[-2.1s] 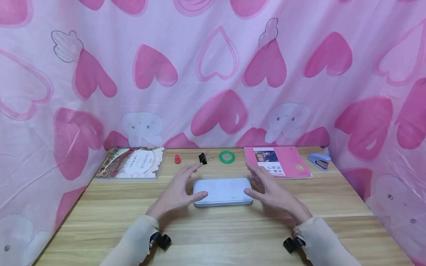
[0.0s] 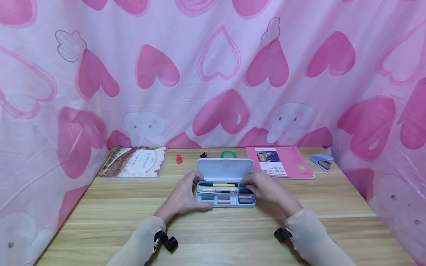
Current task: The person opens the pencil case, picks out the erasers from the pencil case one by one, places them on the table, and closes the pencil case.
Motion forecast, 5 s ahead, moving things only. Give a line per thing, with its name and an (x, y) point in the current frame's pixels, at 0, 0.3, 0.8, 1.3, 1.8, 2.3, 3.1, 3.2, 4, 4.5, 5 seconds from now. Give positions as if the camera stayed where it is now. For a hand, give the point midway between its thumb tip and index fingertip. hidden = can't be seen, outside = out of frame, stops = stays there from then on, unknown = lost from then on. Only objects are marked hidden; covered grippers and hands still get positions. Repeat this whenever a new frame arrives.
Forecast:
blue-gray eraser: (244, 189) (244, 189) (245, 187) (262, 173) (291, 184) (293, 188) stops
black eraser: (246, 193) (246, 193) (246, 193) (246, 193) (246, 193) (246, 193) (246, 193) (246, 193) (245, 192) (269, 181) (299, 204)
right hand: (244, 187) (246, 189) (246, 190) (265, 176) (294, 188) (294, 191) (256, 184) (251, 189) (248, 193) (273, 183) (303, 205)

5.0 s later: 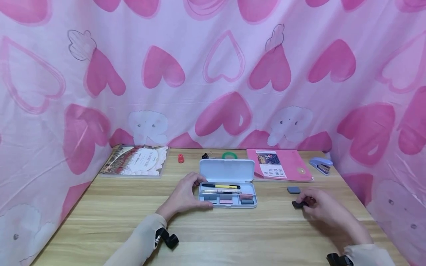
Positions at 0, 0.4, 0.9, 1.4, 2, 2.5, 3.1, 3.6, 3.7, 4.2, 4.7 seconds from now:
dusty pink eraser: (246, 196) (246, 196) (246, 196) (246, 196) (247, 195) (272, 185) (271, 189) stops
right hand: (303, 207) (303, 208) (294, 194) (252, 184) (246, 198) (273, 186) (272, 192) (267, 181) (264, 180) (247, 204) (247, 206)

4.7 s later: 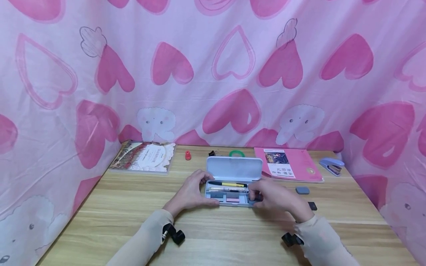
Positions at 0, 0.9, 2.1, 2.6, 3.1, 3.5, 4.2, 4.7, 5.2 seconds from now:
blue-gray eraser: (257, 197) (287, 203) stops
gray eraser: (232, 196) (232, 196) (232, 196) (231, 196) (232, 196) (240, 188) (303, 192) (314, 221) (315, 223)
right hand: (255, 205) (286, 207) (245, 180) (231, 197) (231, 198) (243, 192) (299, 197) (314, 225) (313, 225)

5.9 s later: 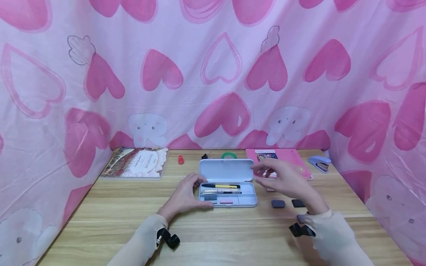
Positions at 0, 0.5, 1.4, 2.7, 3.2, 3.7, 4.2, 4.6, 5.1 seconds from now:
light pink eraser: (226, 202) (226, 202) (226, 202) (311, 228) (312, 233) stops
right hand: (254, 178) (226, 194) (223, 205) (309, 232) (308, 236) (294, 204) (246, 175) (221, 175) (209, 197)

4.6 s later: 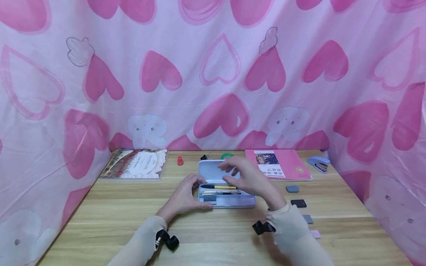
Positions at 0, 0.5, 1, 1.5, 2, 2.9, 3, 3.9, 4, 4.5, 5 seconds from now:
dark blue-gray eraser: (210, 198) (209, 198) (209, 198) (240, 181) (279, 203) (281, 219) stops
right hand: (220, 175) (208, 198) (208, 199) (241, 183) (280, 208) (276, 216) (271, 206) (214, 192) (213, 196) (205, 207) (209, 202)

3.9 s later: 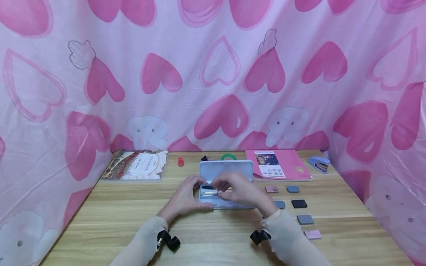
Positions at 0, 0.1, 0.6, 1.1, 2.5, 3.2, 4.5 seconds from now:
light blue eraser: (212, 203) (212, 203) (212, 202) (212, 200) (287, 223) (288, 235) (288, 235)
left hand: (210, 196) (210, 196) (210, 196) (210, 196) (210, 197) (210, 196) (209, 188)
right hand: (215, 193) (214, 197) (206, 207) (209, 203) (287, 229) (283, 223) (243, 193)

